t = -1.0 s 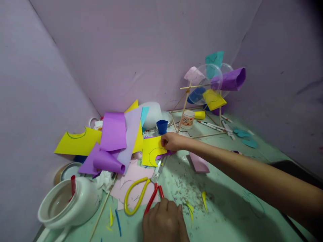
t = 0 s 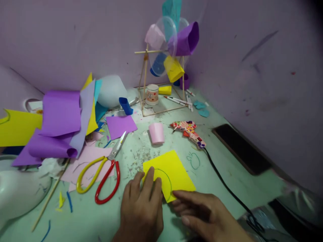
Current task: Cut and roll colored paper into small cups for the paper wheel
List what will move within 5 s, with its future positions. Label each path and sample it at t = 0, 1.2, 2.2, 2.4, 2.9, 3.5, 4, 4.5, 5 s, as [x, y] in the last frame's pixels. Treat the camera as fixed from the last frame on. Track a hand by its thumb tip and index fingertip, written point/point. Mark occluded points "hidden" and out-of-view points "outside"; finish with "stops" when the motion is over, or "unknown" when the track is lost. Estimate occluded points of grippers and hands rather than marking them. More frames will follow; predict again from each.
yellow paper piece with green arc: [168, 175] [171, 171] [171, 171] [170, 171] [168, 171] [175, 188] [181, 190] [181, 175] [177, 171]
left hand: [156, 194]/[161, 180] [166, 177]/[167, 175] [163, 183]/[165, 170] [164, 183]/[164, 169] [150, 175]/[155, 164] [148, 172]/[153, 167] [159, 199]/[176, 189] [170, 182]/[168, 179] [166, 171]/[161, 162]
right hand: [179, 220]/[170, 197] [187, 188]/[183, 175] [185, 183]/[178, 176] [185, 182]/[177, 172] [187, 184]/[179, 173] [198, 182]/[196, 190] [204, 189]/[191, 184] [199, 184]/[194, 182] [194, 176]/[192, 171]

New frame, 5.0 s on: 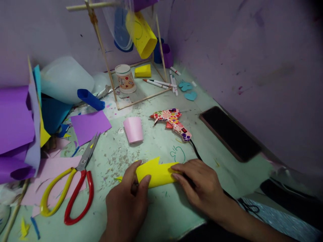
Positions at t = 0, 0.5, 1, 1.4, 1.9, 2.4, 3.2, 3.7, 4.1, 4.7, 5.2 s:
yellow paper piece with green arc: [156, 174] [157, 191] [151, 193] [160, 177] [157, 182] [159, 181] [155, 174] [157, 172] [159, 172] [159, 172] [161, 179]
left hand: [144, 176]/[139, 165] [125, 208]/[138, 197] [129, 205]/[128, 186] [139, 214]/[146, 203] [146, 213]/[158, 205] [149, 200]/[156, 193] [147, 188]/[147, 175] [148, 177]/[150, 177] [148, 169]/[148, 163] [138, 171]/[146, 163] [143, 176]/[147, 180]
right hand: [175, 178]/[173, 173] [188, 176]/[172, 178] [168, 199]/[164, 192] [160, 225]/[152, 212] [191, 200]/[177, 207] [179, 200]/[175, 191] [170, 183]/[164, 173] [168, 179]/[164, 174] [170, 174]/[166, 171] [171, 175]/[167, 170] [174, 182]/[165, 168]

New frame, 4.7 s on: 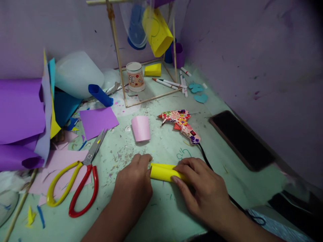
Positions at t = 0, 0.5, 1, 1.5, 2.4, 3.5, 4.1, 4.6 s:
yellow paper piece with green arc: [166, 173] [168, 180] [166, 186] [167, 189] [163, 191] [155, 188] [155, 184] [154, 179]
left hand: [143, 170]/[152, 163] [149, 175]/[153, 180] [155, 185]/[158, 187] [151, 188]/[156, 193] unknown
right hand: [178, 177]/[174, 172] [181, 185]/[172, 170] [184, 190]/[173, 182] [184, 193]/[172, 183] [189, 183]/[185, 174] [178, 199]/[170, 194] [168, 195]/[163, 186] [165, 180]/[163, 180]

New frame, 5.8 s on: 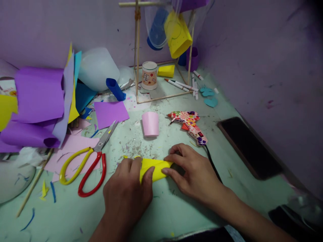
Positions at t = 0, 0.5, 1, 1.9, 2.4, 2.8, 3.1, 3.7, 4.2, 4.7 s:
yellow paper piece with green arc: [155, 169] [156, 170] [152, 169] [146, 172] [152, 176] [155, 175] [156, 164] [153, 161] [152, 159] [150, 154]
left hand: [147, 167]/[140, 162] [156, 173]/[152, 167] [145, 177]/[127, 158] [145, 185]/[145, 159] [136, 171]/[137, 175] [152, 193]/[152, 194] [150, 182]/[154, 174] [145, 168]/[149, 169] [146, 169]/[146, 160] [145, 162]/[145, 160]
right hand: [166, 168]/[165, 164] [168, 169]/[157, 162] [168, 167]/[164, 162] [165, 173]/[159, 165] [176, 178]/[167, 176] [180, 182]/[167, 182] [177, 177]/[169, 175] [168, 176]/[165, 166] [167, 168]/[163, 159] [164, 152]/[158, 147]

